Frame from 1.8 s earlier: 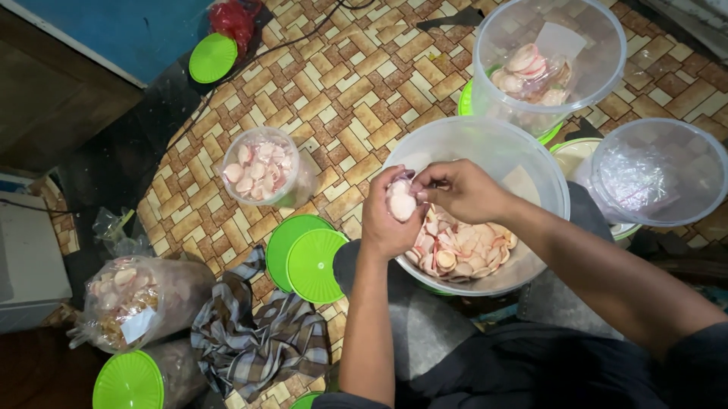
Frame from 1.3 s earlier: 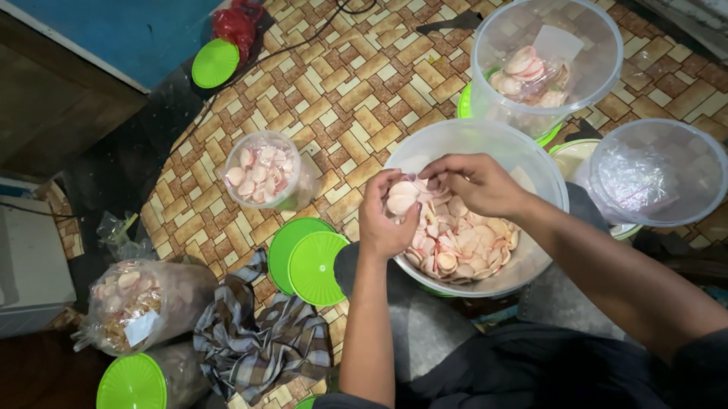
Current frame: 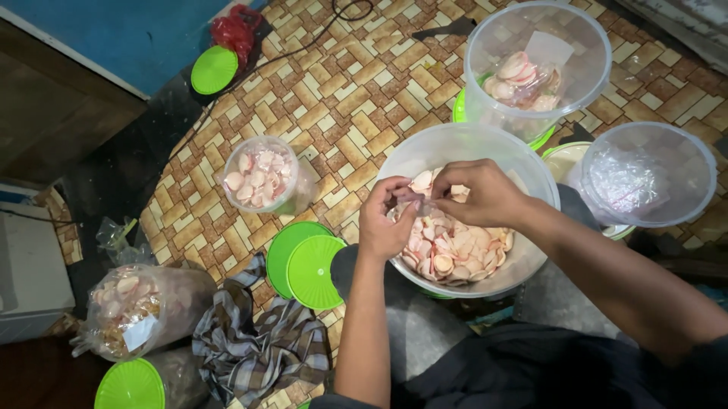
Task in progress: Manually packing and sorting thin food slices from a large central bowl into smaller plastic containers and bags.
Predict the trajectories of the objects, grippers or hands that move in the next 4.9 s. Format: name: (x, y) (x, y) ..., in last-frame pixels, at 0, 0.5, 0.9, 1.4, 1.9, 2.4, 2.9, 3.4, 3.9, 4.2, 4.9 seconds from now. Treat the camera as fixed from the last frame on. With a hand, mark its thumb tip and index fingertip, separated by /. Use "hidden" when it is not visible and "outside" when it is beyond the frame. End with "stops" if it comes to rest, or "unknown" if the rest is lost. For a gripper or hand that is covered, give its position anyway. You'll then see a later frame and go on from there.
small clear plastic bag of crackers: (409, 208) (450, 225) (482, 274) (499, 282) (484, 282) (487, 276) (533, 93) stops
small clear plastic bag: hidden hidden hidden hidden hidden hidden hidden hidden (645, 167) (669, 163) (505, 202)
left hand: (414, 202)/(405, 181) (478, 232)/(477, 211) (528, 300)/(526, 284) (511, 306)/(499, 290) (522, 297)/(512, 282) (500, 275)/(490, 259) (480, 244)/(477, 226) (477, 243)/(473, 228) (510, 234)/(505, 214) (621, 207)/(616, 169) (502, 197)/(498, 188)
right hand: (436, 203)/(436, 199) (488, 229)/(496, 199) (530, 294)/(545, 288) (552, 303)/(572, 307) (531, 301)/(534, 300) (540, 258)/(536, 262) (655, 59)/(657, 36) (615, 175)/(619, 169) (670, 168)/(671, 160) (675, 158)/(692, 147) (580, 191)/(624, 173)

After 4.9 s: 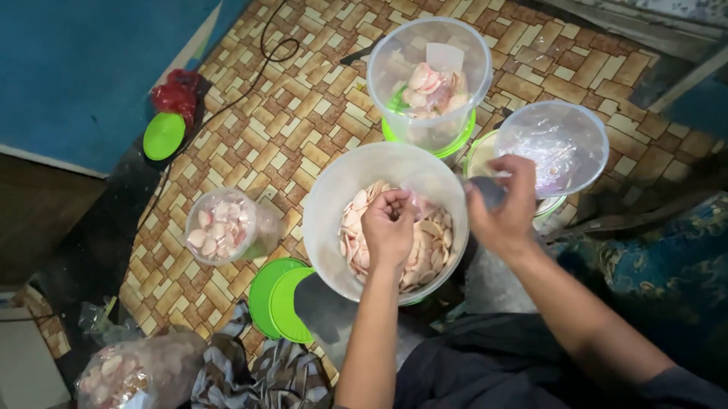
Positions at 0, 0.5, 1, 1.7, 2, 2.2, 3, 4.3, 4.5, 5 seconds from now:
small clear plastic bag: (416, 204) (402, 226) (397, 231) (397, 233) (369, 232) (357, 238) (313, 240) (321, 236) (317, 235) (313, 236)
left hand: (413, 201)/(407, 193) (399, 222)/(375, 209) (402, 232)/(384, 220) (399, 234)/(390, 223) (367, 245)/(355, 217) (369, 250)/(335, 201) (332, 231)/(297, 224) (337, 237)/(308, 220) (331, 229)/(305, 219) (330, 235)/(303, 222)
right hand: (468, 182)/(495, 159) (406, 243)/(416, 220) (405, 251)/(414, 211) (407, 241)/(404, 213) (381, 230)/(380, 224) (363, 235)/(360, 232) (394, 230)/(400, 227) (321, 236)/(316, 227) (306, 238)/(303, 230) (305, 254)/(308, 241)

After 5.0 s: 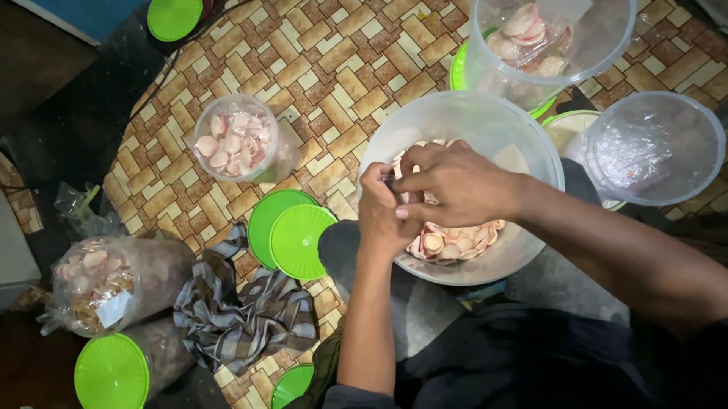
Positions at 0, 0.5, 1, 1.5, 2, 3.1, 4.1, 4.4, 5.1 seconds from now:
small clear plastic bag: (402, 193) (389, 195) (384, 194) (409, 187) (417, 184) (419, 198) (388, 185) (384, 189) (390, 189)
small stack of pink-edged crackers: hidden hidden (419, 181) (435, 184) (425, 186) (424, 214) (384, 195) (382, 199) (388, 200)
left hand: (414, 194)/(386, 171) (408, 182)/(375, 173) (410, 181)/(370, 172) (443, 197)/(388, 172) (430, 197)/(394, 165) (404, 184)/(400, 174) (393, 183)/(365, 165) (400, 191)/(363, 167) (407, 194)/(373, 172)
right hand: (400, 216)/(400, 198) (415, 196)/(415, 186) (429, 192)/(410, 172) (450, 169)/(449, 152) (439, 180)/(437, 169) (444, 187)/(427, 162) (445, 160)/(431, 143) (430, 206)/(422, 202) (442, 179)/(443, 174)

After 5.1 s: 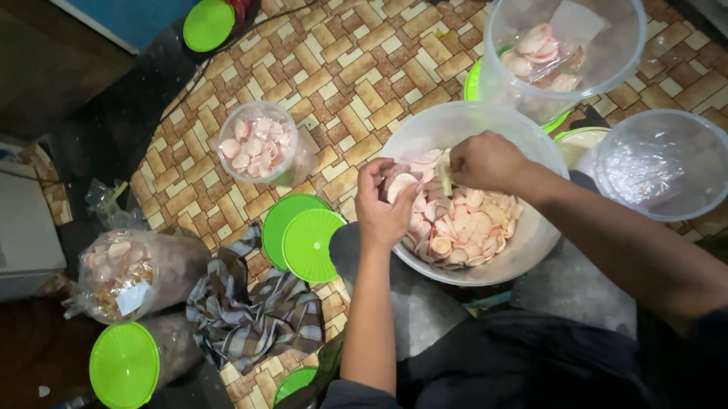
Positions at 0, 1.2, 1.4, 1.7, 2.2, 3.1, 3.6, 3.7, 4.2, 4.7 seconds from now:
small clear plastic bag: (404, 182) (421, 196) (425, 198) (421, 207) (425, 217) (423, 210) (524, 67) (547, 51) stops
left hand: (419, 183)/(388, 162) (440, 185)/(438, 183) (445, 190)/(444, 185) (441, 197)/(444, 194) (444, 200)/(445, 198) (427, 198)/(442, 191) (429, 185)/(431, 152) (435, 189)/(438, 159) (443, 190)/(440, 174) (448, 188)/(442, 175)
right hand: (453, 176)/(454, 172) (460, 186)/(458, 174) (456, 189)/(458, 183) (454, 195)/(459, 191) (455, 197)/(460, 193) (453, 198)/(458, 198) (596, 60)/(587, 53) (659, 18)/(653, 4) (653, 136)/(683, 144) (673, 140)/(682, 144)

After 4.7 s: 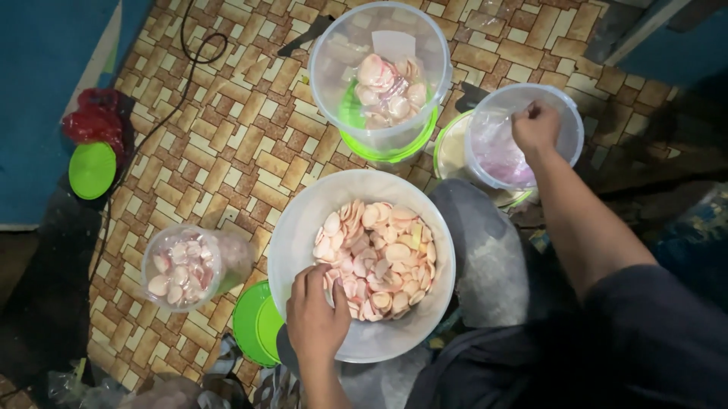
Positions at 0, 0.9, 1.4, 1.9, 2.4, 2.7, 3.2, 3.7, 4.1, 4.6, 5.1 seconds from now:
small clear plastic bag: hidden (532, 127) (494, 84) (427, 180) (333, 292) (314, 289) (288, 315) (299, 313) (295, 312) (304, 305) (302, 301)
small stack of pink-edged crackers: hidden hidden hidden hidden hidden hidden hidden hidden (341, 250) (352, 268) (315, 295)
left hand: (337, 282)/(329, 268) (522, 115)/(529, 113) (483, 80)/(490, 64) (387, 176)/(370, 167) (328, 287)/(336, 292) (308, 312)/(290, 301) (300, 307)/(272, 302) (316, 304)/(274, 305) (314, 310)/(267, 305) (328, 305)/(274, 303) (324, 304)/(279, 297)
right hand: (521, 117)/(528, 120) (542, 130)/(544, 136) (552, 122)/(579, 94) (446, 175)/(452, 175) (341, 300)/(342, 287) (334, 264)/(335, 259) (313, 270)/(323, 266) (362, 259)/(353, 241) (345, 250)/(342, 245) (360, 264)/(346, 251) (330, 287)/(323, 273)

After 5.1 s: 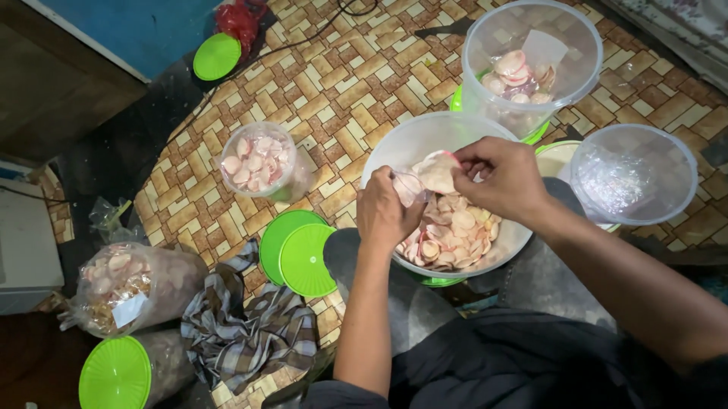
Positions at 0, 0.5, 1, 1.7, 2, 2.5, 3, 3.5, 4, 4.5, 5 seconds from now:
small clear plastic bag: (407, 186) (410, 190) (411, 195) (407, 189) (409, 192) (404, 204) (406, 191) (411, 195) (409, 197) (414, 201) (416, 208)
small stack of pink-edged crackers: (438, 173) (415, 185) (414, 194) (410, 186) (412, 191) (414, 197) (416, 202) (417, 205) (415, 207) (420, 213) (420, 223)
round pink-edged cracker: hidden hidden hidden hidden hidden hidden hidden hidden hidden (465, 164) (433, 182)
left hand: (423, 199)/(391, 173) (421, 206)/(394, 181) (440, 209)/(399, 175) (382, 181)/(386, 178) (388, 183)/(392, 185) (395, 184)/(396, 190) (404, 188)/(386, 166) (411, 191)/(392, 170) (409, 194)/(391, 171) (409, 199)/(387, 173) (418, 205)/(394, 175)
right hand: (455, 172)/(457, 156) (418, 181)/(413, 167) (421, 177)/(420, 167) (429, 188)/(421, 165) (432, 195)/(421, 171) (431, 200)/(418, 202) (446, 158)/(430, 138) (456, 224)/(448, 217) (460, 244)/(451, 242) (478, 179)/(467, 154) (442, 173)/(440, 162)

